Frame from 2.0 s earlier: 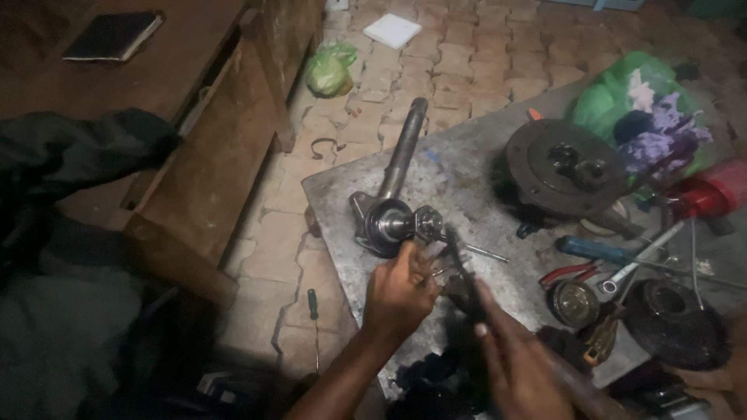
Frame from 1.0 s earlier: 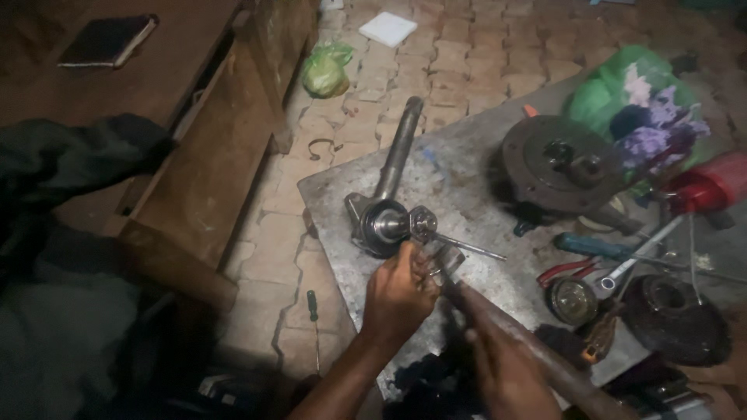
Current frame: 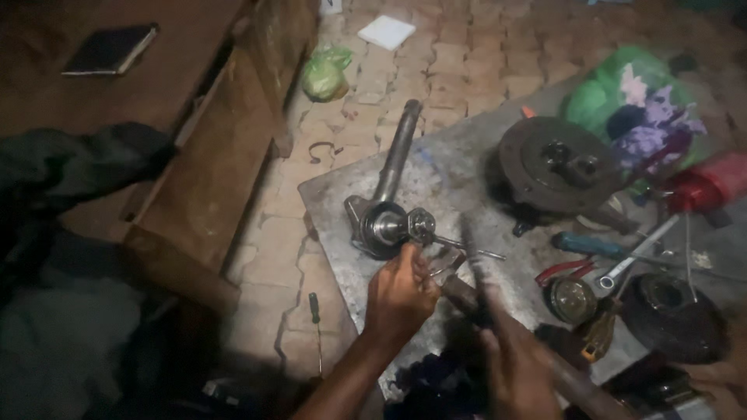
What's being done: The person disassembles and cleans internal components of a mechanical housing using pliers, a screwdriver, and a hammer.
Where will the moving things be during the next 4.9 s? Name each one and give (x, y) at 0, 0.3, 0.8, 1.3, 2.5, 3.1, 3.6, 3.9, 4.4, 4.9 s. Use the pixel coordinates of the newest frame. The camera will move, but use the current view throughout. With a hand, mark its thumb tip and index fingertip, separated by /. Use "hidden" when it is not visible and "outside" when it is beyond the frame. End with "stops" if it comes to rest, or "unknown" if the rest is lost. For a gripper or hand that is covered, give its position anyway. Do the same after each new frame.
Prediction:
blue-handled pliers: (476, 264) (489, 258) (447, 287) (471, 268) (489, 268) (455, 283) (454, 285) (487, 267) (455, 284) (456, 285)
left hand: (428, 277)/(422, 256) (430, 275)/(424, 251) (430, 267)/(421, 259) (434, 280)/(424, 259) (433, 273)/(424, 255) (435, 277)/(433, 257) (436, 282)/(430, 274) (438, 282)/(432, 279) (439, 279)/(429, 271) (436, 283)/(433, 278)
right hand: (484, 333)/(492, 284) (502, 325)/(509, 273) (470, 343)/(465, 291) (490, 331)/(491, 279) (503, 338)/(507, 286) (478, 340)/(473, 288) (472, 341)/(465, 287) (495, 326)/(500, 278) (469, 340)/(464, 283) (474, 332)/(471, 286)

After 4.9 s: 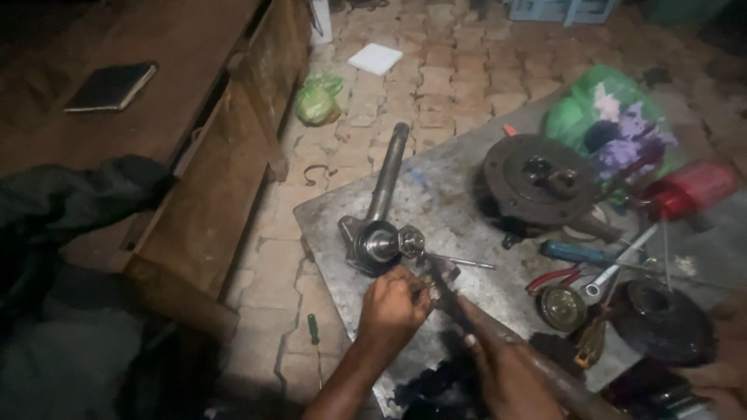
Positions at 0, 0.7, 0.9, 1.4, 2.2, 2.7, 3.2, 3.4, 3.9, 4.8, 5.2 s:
blue-handled pliers: (447, 295) (442, 296) (474, 272) (476, 261) (468, 266) (451, 297) (457, 295) (476, 278) (465, 272) (473, 285) (473, 281)
right hand: (466, 339)/(461, 295) (462, 346)/(456, 297) (490, 328)/(490, 276) (492, 329)/(494, 282) (486, 337)/(484, 283) (472, 341)/(463, 298) (476, 338)/(473, 293) (493, 327)/(493, 282) (488, 334)/(486, 279) (483, 331)/(489, 282) (488, 330)/(490, 296)

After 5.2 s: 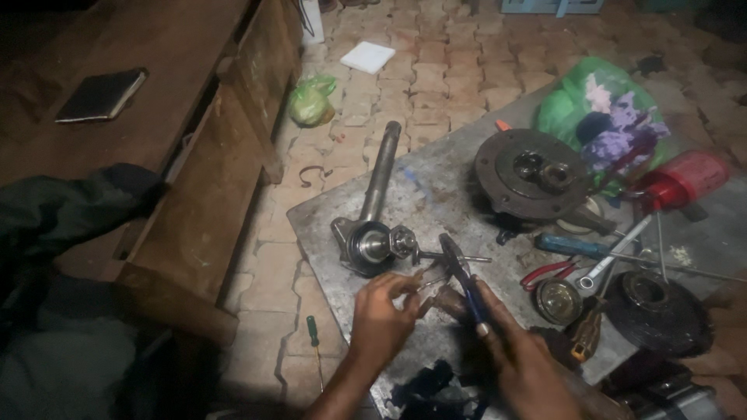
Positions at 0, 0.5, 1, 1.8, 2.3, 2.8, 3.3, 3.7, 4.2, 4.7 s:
blue-handled pliers: (465, 279) (439, 293) (453, 279) (445, 291) (444, 295) (459, 263) (453, 283) (435, 292) (439, 289) (465, 264)
left hand: (417, 294)/(419, 287) (415, 289)/(408, 271) (415, 289)/(400, 277) (411, 297)/(412, 286) (421, 296)/(415, 287) (420, 294)/(415, 294) stops
right hand: (481, 327)/(482, 293) (462, 341)/(452, 294) (480, 338)/(468, 289) (463, 337)/(456, 292) (467, 346)/(456, 290) (477, 319)/(474, 277) (467, 323)/(464, 280) (451, 331)/(439, 281) (463, 329)/(449, 284) (482, 329)/(483, 274)

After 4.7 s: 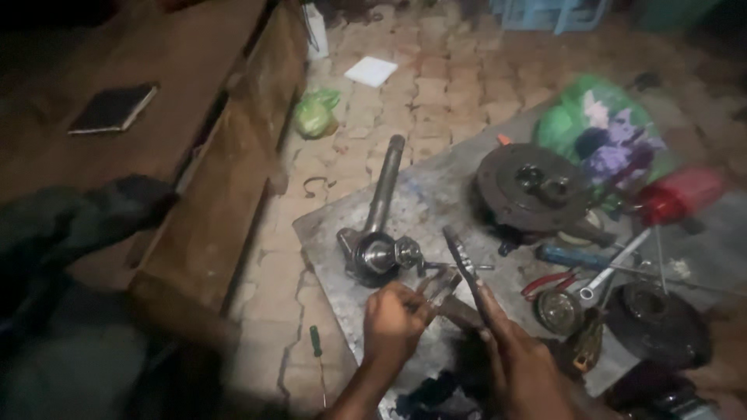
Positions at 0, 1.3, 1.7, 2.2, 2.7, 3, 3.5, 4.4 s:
blue-handled pliers: (468, 273) (469, 274) (464, 280) (441, 300) (465, 278) (457, 280) (450, 293) (464, 280)
left hand: (430, 309)/(419, 307) (425, 299)/(420, 301) (429, 299)/(423, 301) (426, 305)/(417, 301) (425, 303)/(420, 298) (431, 304)/(426, 297) (425, 303)/(426, 298) (412, 299)/(414, 292)
right hand: (485, 337)/(486, 283) (489, 348)/(489, 298) (489, 350)/(484, 300) (462, 350)/(454, 300) (482, 337)/(482, 284) (482, 342)/(477, 287) (486, 349)/(470, 297) (484, 345)/(484, 294)

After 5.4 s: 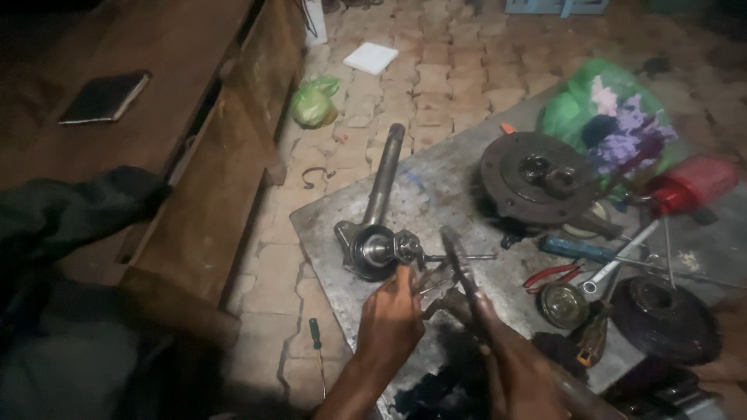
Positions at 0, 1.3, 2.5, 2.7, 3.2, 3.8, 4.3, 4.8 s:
blue-handled pliers: (465, 274) (489, 278) (458, 291) (452, 294) (459, 279) (441, 308) (452, 289) (439, 304)
left hand: (418, 296)/(411, 273) (422, 298)/(433, 290) (420, 299)/(420, 294) (420, 299)/(422, 291) (420, 298)/(421, 294) (421, 304)/(420, 297) (419, 303)/(418, 296) (418, 300)/(414, 291)
right hand: (488, 351)/(483, 299) (500, 335)/(512, 289) (475, 351)/(473, 290) (484, 359)/(477, 308) (483, 347)/(477, 291) (469, 363)/(457, 307) (478, 358)/(473, 304) (470, 361)/(457, 307)

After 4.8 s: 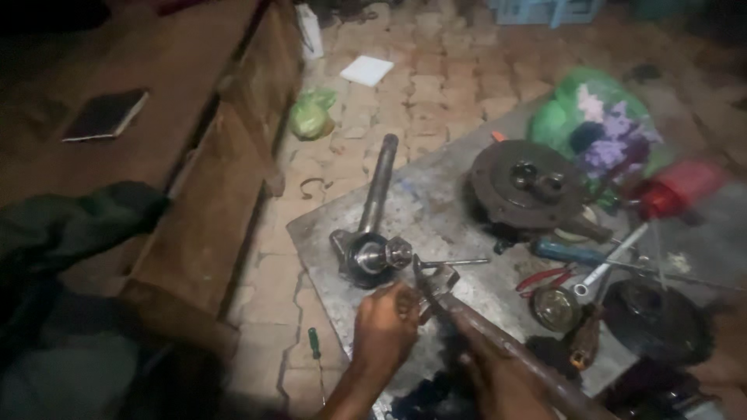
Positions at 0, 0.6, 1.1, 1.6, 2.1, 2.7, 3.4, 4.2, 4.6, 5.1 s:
blue-handled pliers: (435, 306) (467, 291) (467, 292) (468, 288) (465, 292) (466, 273) (470, 273) (465, 274) (456, 283) (444, 298)
thin metal cotter pin: (423, 301) (424, 289) (424, 296) (427, 279) (423, 281) (423, 287) (428, 291) (426, 283) (429, 287) (426, 291)
left hand: (414, 302)/(410, 293) (415, 296)/(406, 275) (432, 312)/(437, 307) (421, 302)/(422, 293) (414, 299)/(419, 295) (416, 294)/(412, 288) (414, 298)/(414, 295) stops
right hand: (467, 361)/(453, 308) (480, 341)/(488, 298) (484, 338)/(487, 300) (484, 334)/(488, 293) (477, 341)/(485, 294) (484, 343)/(483, 293) (491, 337)/(485, 285) (486, 343)/(485, 285) (484, 352)/(475, 292) (471, 353)/(460, 299)

